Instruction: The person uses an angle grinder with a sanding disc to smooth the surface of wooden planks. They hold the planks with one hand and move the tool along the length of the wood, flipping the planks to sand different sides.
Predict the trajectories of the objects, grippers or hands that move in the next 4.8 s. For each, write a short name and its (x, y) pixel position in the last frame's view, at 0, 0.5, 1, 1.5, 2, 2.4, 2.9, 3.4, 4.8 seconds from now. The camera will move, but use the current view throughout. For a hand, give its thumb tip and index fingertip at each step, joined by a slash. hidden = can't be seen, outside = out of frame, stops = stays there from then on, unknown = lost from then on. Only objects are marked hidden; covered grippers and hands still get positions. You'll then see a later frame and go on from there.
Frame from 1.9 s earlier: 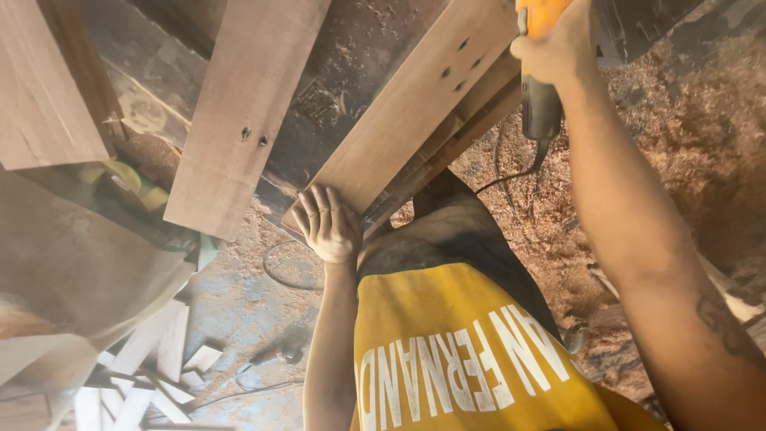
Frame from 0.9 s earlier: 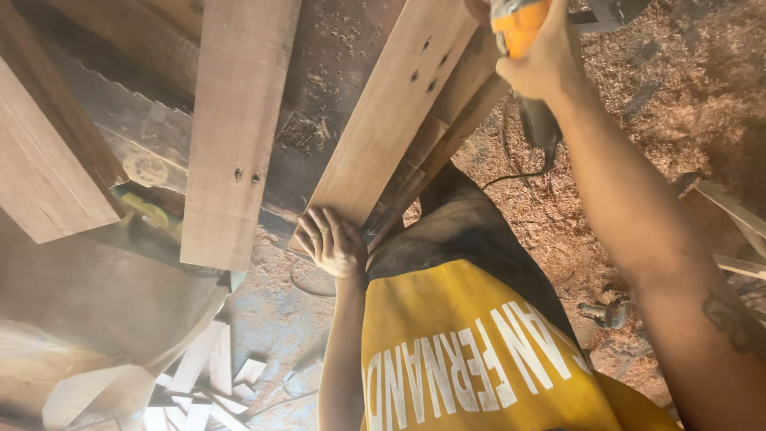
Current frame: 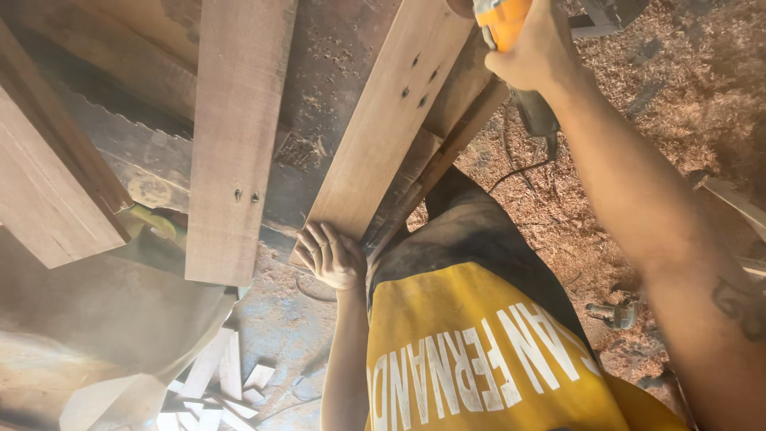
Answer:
orange angle grinder: (512, 24) (429, 122) (485, 56) (405, 167) (500, 59) (437, 182) (511, 79) (434, 150) (492, 43)
light wooden plank with four dark holes: (385, 120) (378, 134) (385, 129) (377, 110) (386, 122) (380, 115) (385, 120) (378, 99) (393, 127)
right hand: (497, 53)/outside (436, 147)/(428, 77) (480, 81)/(511, 1) (416, 186)/(404, 125) (470, 43)/(478, 45) (439, 196)/(446, 137) (501, 106)/(537, 33) (438, 175)/(448, 106) (472, 53)/(479, 32)

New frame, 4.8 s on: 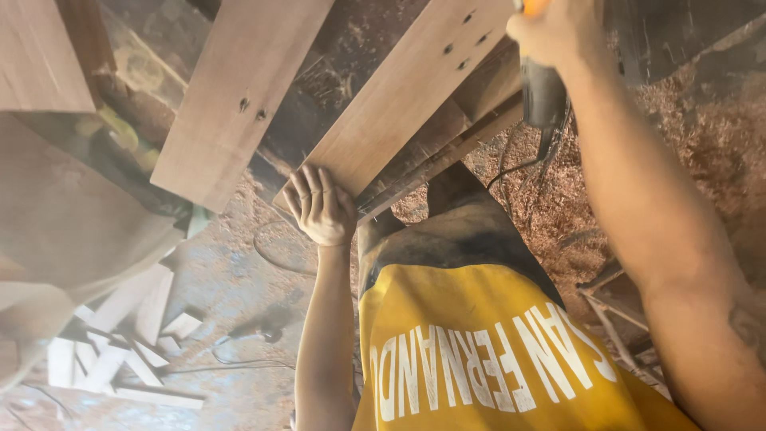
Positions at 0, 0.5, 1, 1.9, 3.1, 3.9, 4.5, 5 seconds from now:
orange angle grinder: (539, 24) (410, 137) (428, 94) (545, 17) (499, 56) (436, 90) (491, 48) outside
light wooden plank with four dark holes: (416, 86) (399, 49) (360, 71) (378, 56) (421, 68) (435, 40) (415, 69) (439, 53)
left hand: (332, 186)/(318, 165) (327, 178)/(294, 166) (325, 184)/(296, 170) (359, 185)/(291, 161) (375, 179)/(305, 154) (373, 180)/(307, 150) (371, 178)/(303, 152) (368, 181)/(302, 154)
right hand: (517, 29)/(529, 10) (408, 158)/(417, 94) (426, 121)/(431, 55) (508, 35)/outside (485, 79)/(513, 7) (430, 112)/(447, 43) (476, 77)/(504, 7) outside

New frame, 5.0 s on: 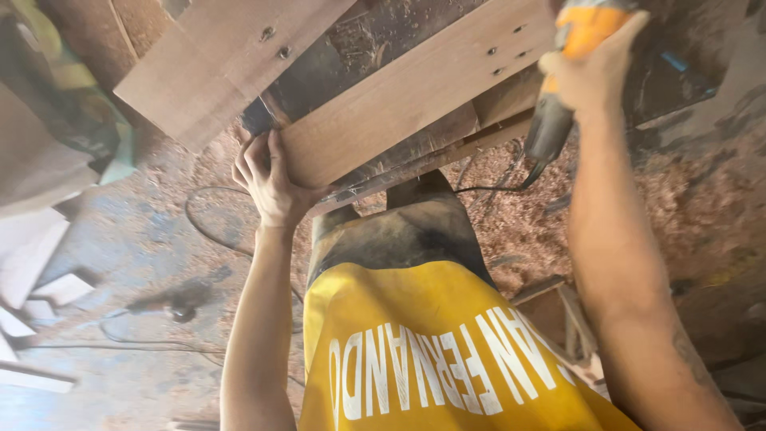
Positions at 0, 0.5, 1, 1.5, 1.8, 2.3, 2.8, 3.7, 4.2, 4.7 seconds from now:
orange angle grinder: (580, 46) (435, 160) (473, 142) (503, 123) (576, 81) (551, 168) (520, 177) (329, 209) (351, 204) (506, 101)
light wooden plank with four dark holes: (433, 78) (425, 71) (411, 64) (428, 73) (436, 71) (429, 47) (405, 26) (390, 45) (391, 41) (404, 48)
left hand: (332, 178)/(274, 132) (340, 179)/(297, 121) (338, 176)/(296, 120) (337, 184)/(297, 127) (322, 189)/(285, 136) (287, 177)/(288, 136) (288, 126)/(272, 108) (284, 132)/(279, 120) (276, 129)/(277, 116) (280, 137)/(280, 123)
right hand: (549, 67)/(623, 16) (425, 180)/(463, 127) (456, 159)/(508, 117) (488, 140)/(536, 97) (558, 87)/(587, 74) (532, 166)/(545, 153) (525, 187)/(518, 158) (307, 201)/(308, 188) (328, 199)/(332, 187) (497, 71)/(481, 79)

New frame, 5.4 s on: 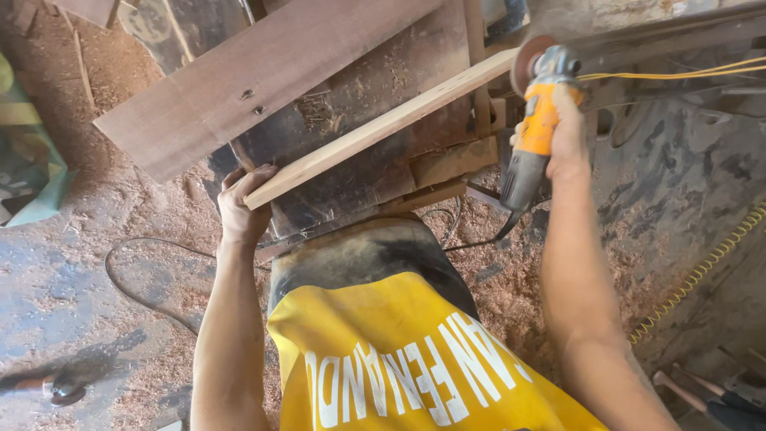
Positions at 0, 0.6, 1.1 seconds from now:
orange angle grinder: (541, 122) (373, 217) (329, 234)
light wooden plank with four dark holes: (389, 123) (402, 106) (383, 111)
right hand: (561, 84)/(529, 95) (357, 206)/(351, 200) (311, 231)/(309, 220)

